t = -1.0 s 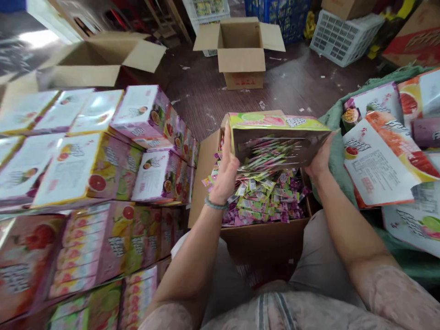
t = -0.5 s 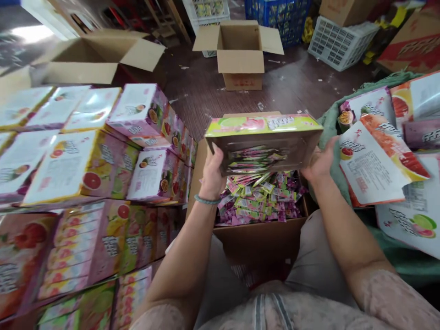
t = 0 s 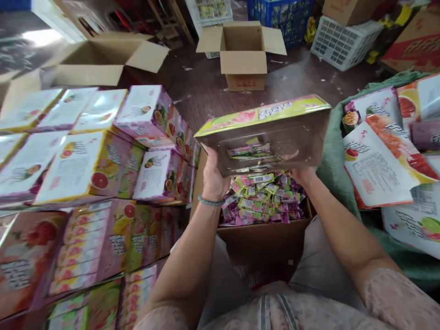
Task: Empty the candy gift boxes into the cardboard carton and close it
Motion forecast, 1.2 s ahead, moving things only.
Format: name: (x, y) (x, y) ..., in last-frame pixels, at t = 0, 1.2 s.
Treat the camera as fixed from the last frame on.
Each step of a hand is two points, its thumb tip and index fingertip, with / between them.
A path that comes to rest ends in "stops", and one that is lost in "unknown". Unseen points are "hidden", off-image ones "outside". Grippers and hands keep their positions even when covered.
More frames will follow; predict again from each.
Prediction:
bunch of green and pink candy packets: (256, 179) (257, 195)
left hand: (199, 138)/(219, 127) (218, 141)/(236, 135)
right hand: (295, 143)/(283, 149) (258, 174)/(258, 178)

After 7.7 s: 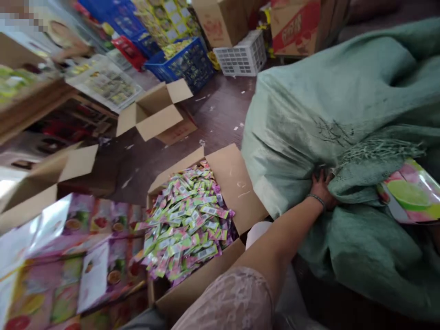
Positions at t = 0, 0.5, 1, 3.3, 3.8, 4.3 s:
brown cardboard carton with red print: (196, 225) (196, 225) (196, 225) (188, 223) (204, 219) (193, 220)
large green woven sack: (344, 156) (333, 163) stops
bunch of green and pink candy packets: (187, 220) (182, 223) (184, 218) (174, 201) (187, 197) (183, 208)
left hand: (342, 201)/(342, 179) (199, 234)/(198, 220) (188, 241)/(165, 232) (184, 247)/(170, 239) (191, 251)/(178, 243) (189, 249)/(176, 242)

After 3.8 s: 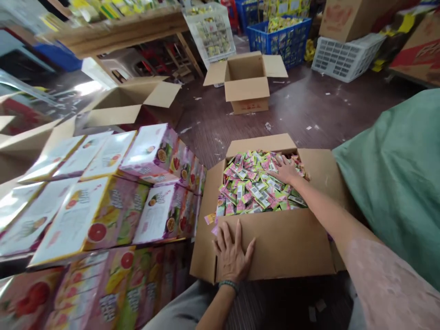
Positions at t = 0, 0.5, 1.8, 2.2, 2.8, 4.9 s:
bunch of green and pink candy packets: (260, 182) (261, 194) stops
left hand: (250, 241)/(236, 224) (250, 239)/(239, 223) (247, 239)/(237, 224) (266, 198)/(257, 181) stops
right hand: (267, 169)/(272, 162) (236, 155)/(239, 146) (277, 168)/(282, 166) (290, 176)/(288, 169) (341, 191)/(345, 194) (299, 192)/(303, 195)

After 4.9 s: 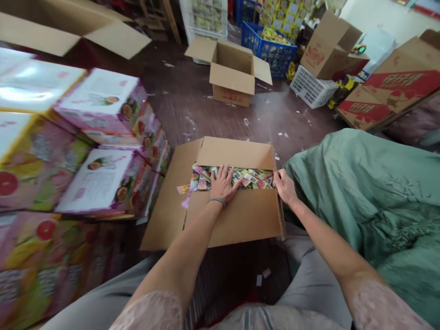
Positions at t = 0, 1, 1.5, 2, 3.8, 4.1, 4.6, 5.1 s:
brown cardboard carton with red print: (228, 192) (226, 192) (230, 192) (230, 191) (234, 114) (236, 110) (235, 113) (232, 119)
right hand: (270, 173)/(271, 178) (236, 195)/(238, 180) (244, 203)/(249, 189) (258, 211)/(268, 199) (250, 116)/(256, 110) (253, 108)/(258, 104) (256, 100)/(261, 101) (256, 102)/(261, 103)

